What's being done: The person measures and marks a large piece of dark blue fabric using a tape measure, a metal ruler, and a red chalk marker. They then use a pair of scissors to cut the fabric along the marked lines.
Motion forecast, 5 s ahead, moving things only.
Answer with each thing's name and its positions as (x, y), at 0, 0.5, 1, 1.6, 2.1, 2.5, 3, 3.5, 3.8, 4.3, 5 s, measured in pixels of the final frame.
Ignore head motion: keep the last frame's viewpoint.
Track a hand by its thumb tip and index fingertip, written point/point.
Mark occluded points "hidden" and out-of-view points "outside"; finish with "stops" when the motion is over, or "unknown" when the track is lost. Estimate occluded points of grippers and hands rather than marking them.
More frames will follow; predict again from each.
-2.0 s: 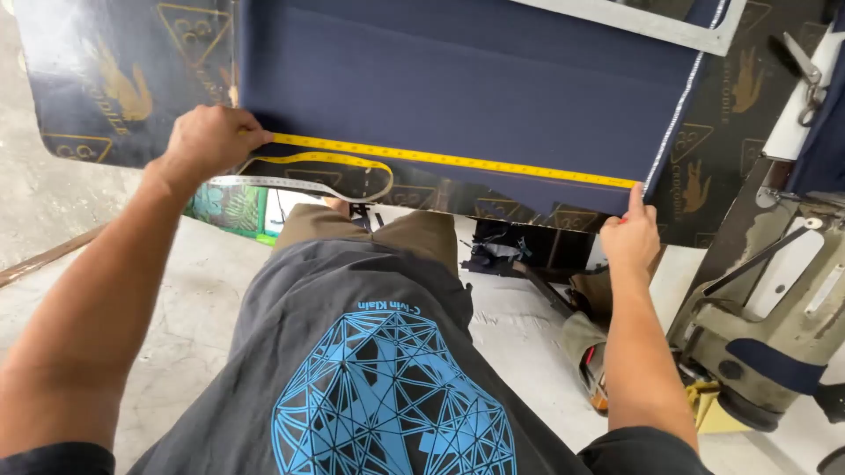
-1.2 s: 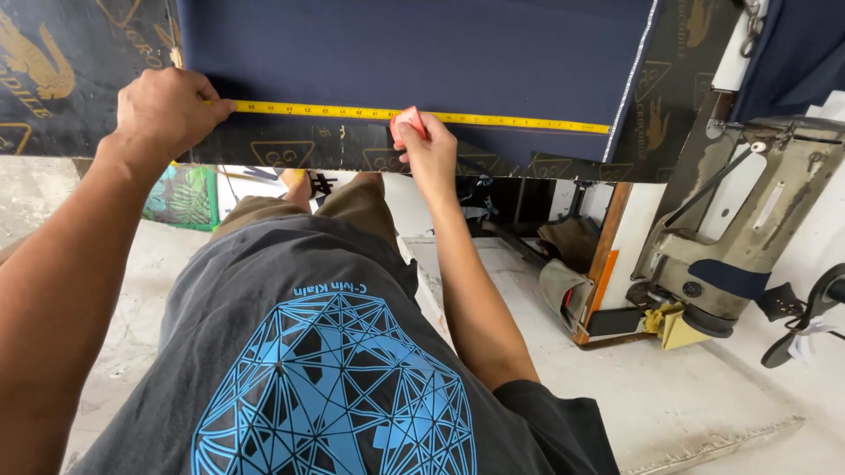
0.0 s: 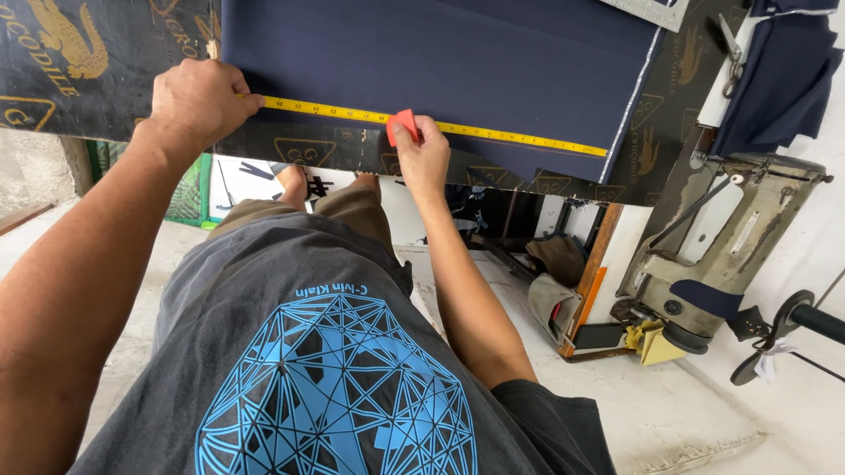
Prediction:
yellow tape measure: (376, 117) (346, 113) (316, 107) (387, 69) (420, 80) (482, 210) (606, 185) (604, 176) (593, 186) (593, 185) (600, 171)
red tailor's chalk: (401, 127) (366, 122) (335, 116) (308, 80) (361, 159) (631, 170) (595, 221) (586, 214) (580, 226) (582, 226) (650, 154)
left hand: (263, 96)/(246, 104) (264, 95)/(247, 99) (263, 94)/(246, 98) (303, 25)/(287, 32) (354, 88)/(339, 104) (343, 232)/(333, 229) (632, 149)/(623, 163) (618, 162)/(621, 142) (604, 176)/(609, 144) (604, 174)/(611, 145) (605, 169)/(611, 144)
right hand: (397, 129)/(398, 136) (362, 125)/(366, 132) (330, 119)/(335, 129) (303, 82)/(313, 97) (358, 152)/(350, 149) (644, 166)/(634, 168) (593, 215)/(589, 214) (589, 212)/(579, 211) (582, 222)/(573, 224) (584, 222)/(575, 212) (650, 156)/(643, 148)

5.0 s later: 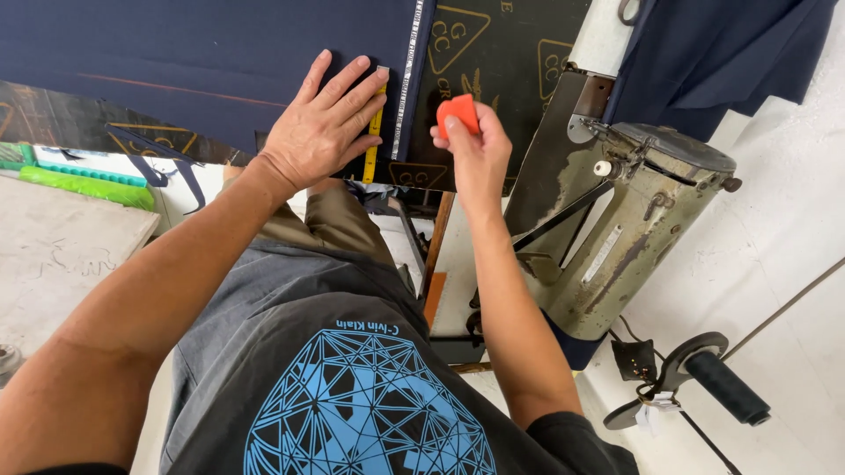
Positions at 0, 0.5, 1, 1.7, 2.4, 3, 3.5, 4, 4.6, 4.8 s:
yellow tape measure: (374, 139) (372, 140) (373, 134) (370, 109) (369, 102) (368, 96) (367, 99) (239, 90) (150, 90) (158, 90)
red tailor's chalk: (457, 115) (387, 49) (415, 67) (408, 108) (414, 95) outside (383, 46) (383, 103) (286, 82) (207, 69)
left hand: (385, 136)/(387, 94) (384, 136)/(385, 93) (382, 138)/(385, 96) (386, 100)/(384, 32) (386, 107)/(384, 40) (384, 106)/(380, 39) (384, 107)/(380, 38) (254, 100)/(233, 31) (167, 127)/(157, 45) (174, 105)/(162, 51)
right hand: (451, 118)/(450, 103) (386, 53)/(379, 51) (430, 71)/(429, 78) (407, 114)/(400, 94) (410, 101)/(405, 85) outside (427, 32)/(416, 32) (384, 107)/(387, 74) (284, 88)/(280, 59) (205, 73)/(196, 49)

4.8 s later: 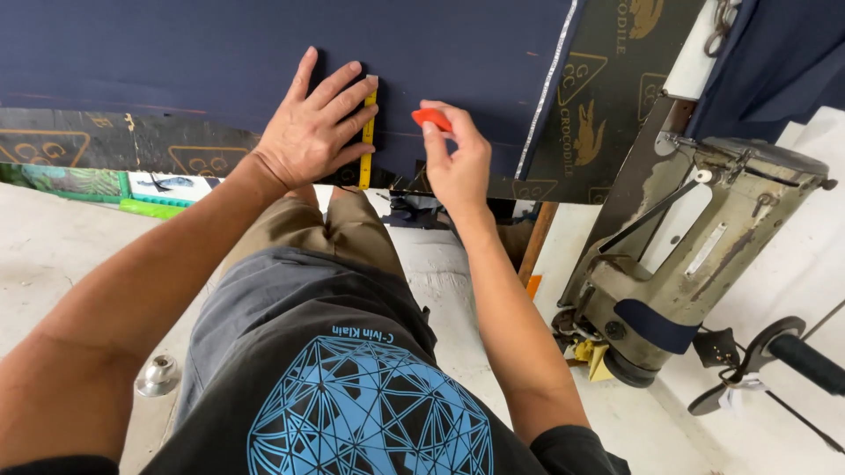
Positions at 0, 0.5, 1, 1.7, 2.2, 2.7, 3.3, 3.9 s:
yellow tape measure: (367, 136) (365, 140) (364, 141) (365, 140) (364, 137) (360, 120) stops
red tailor's chalk: (432, 120) (408, 80) (405, 74) (364, 74) (406, 103) (408, 104) (410, 94) (365, 5)
left hand: (376, 146)/(376, 107) (376, 150)/(373, 111) (375, 151)/(372, 112) (376, 147)/(370, 108) (375, 145)/(371, 99) (373, 106)/(366, 56) (373, 101)/(367, 50) (370, 101)/(367, 47)
right hand: (431, 123)/(424, 106) (405, 90)/(401, 79) (403, 86)/(398, 73) (379, 74)/(368, 76) (408, 111)/(402, 108) (409, 112)/(404, 104) (411, 104)/(406, 94) (370, 7)/(362, 11)

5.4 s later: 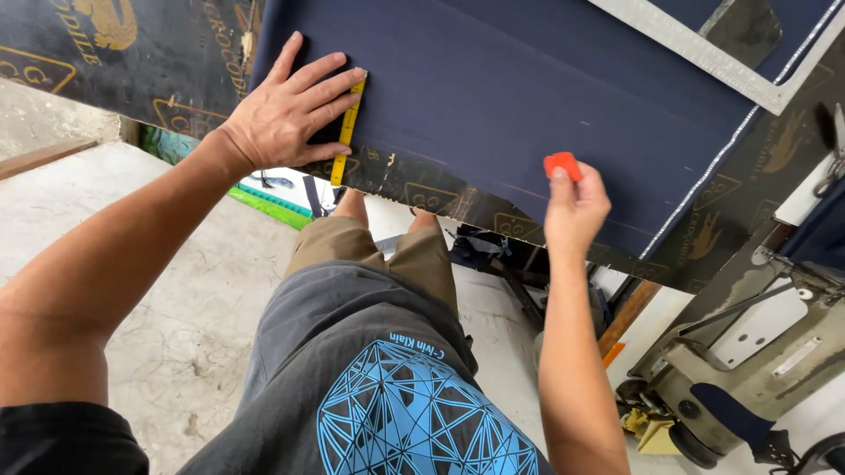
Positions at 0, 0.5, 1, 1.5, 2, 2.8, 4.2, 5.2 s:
yellow tape measure: (347, 129) (342, 132) (340, 133) (339, 133) (337, 134) (337, 107) (338, 101) (432, 163)
red tailor's chalk: (561, 166) (406, 141) (396, 104) (378, 78) (349, 68) (377, 140) (375, 5) (436, 202)
left hand: (354, 153)/(361, 91) (348, 164)/(355, 102) (346, 164)/(353, 103) (345, 164)/(351, 101) (343, 162)/(350, 100) (350, 112)/(349, 48) (349, 116)/(355, 48) (450, 203)/(457, 193)
right hand: (559, 171)/(559, 162) (406, 144)/(400, 140) (394, 110)/(390, 103) (376, 86)/(372, 77) (356, 72)/(347, 70) (380, 144)/(378, 144) (374, 14)/(369, 8) (429, 212)/(432, 188)

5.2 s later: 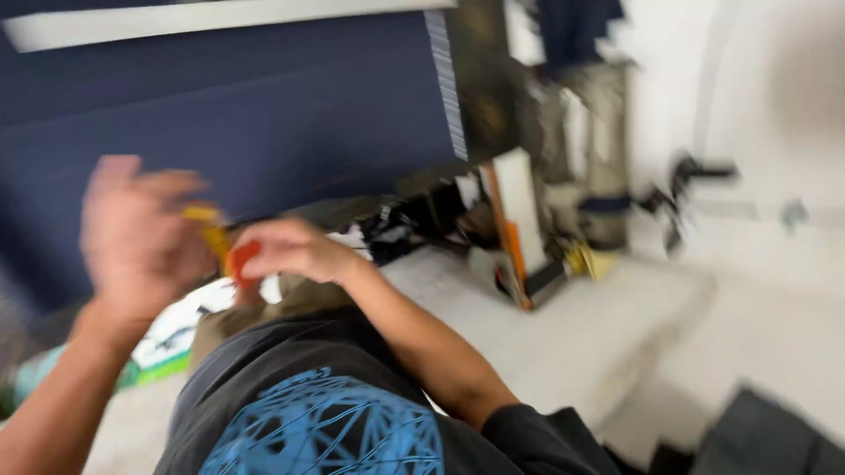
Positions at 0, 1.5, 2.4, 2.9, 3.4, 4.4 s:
yellow tape measure: (215, 237) (509, 240) hidden hidden hidden hidden
red tailor's chalk: (243, 263) (554, 259) hidden hidden (453, 97) (449, 99)
L-shaped metal ruler: (231, 15) outside (293, 164) (328, 160) (369, 143) (371, 137)
left hand: (270, 248)/(268, 237) (277, 8)/outside (316, 145)/(337, 160) (341, 144)/(286, 162) (320, 155)/(276, 173) (337, 140)/(287, 168)
right hand: (243, 274)/(230, 255) (560, 251)/(550, 265) (443, 137)/(452, 123) (442, 133)/(416, 113) (441, 117)/(421, 105) (440, 119)/(437, 102)

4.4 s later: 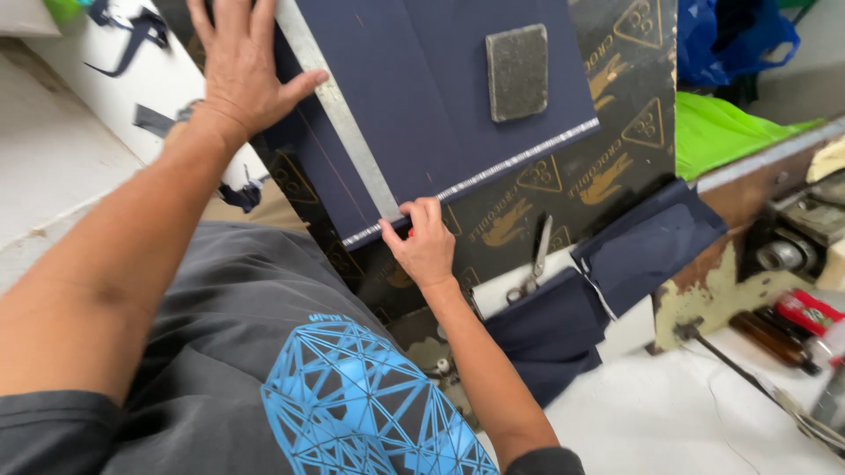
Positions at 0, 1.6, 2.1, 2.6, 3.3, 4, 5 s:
red tailor's chalk: (411, 234) (413, 240) (412, 239) (415, 239) (418, 238) outside (430, 217)
L-shaped metal ruler: (323, 86) (276, 10) (285, 27) (296, 40) (328, 84) (284, 22) (316, 75)
right hand: (386, 226)/(404, 218) (389, 229)/(403, 218) (388, 229)/(403, 219) (389, 229)/(405, 222) (394, 228)/(409, 222) outside (428, 218)/(426, 198)

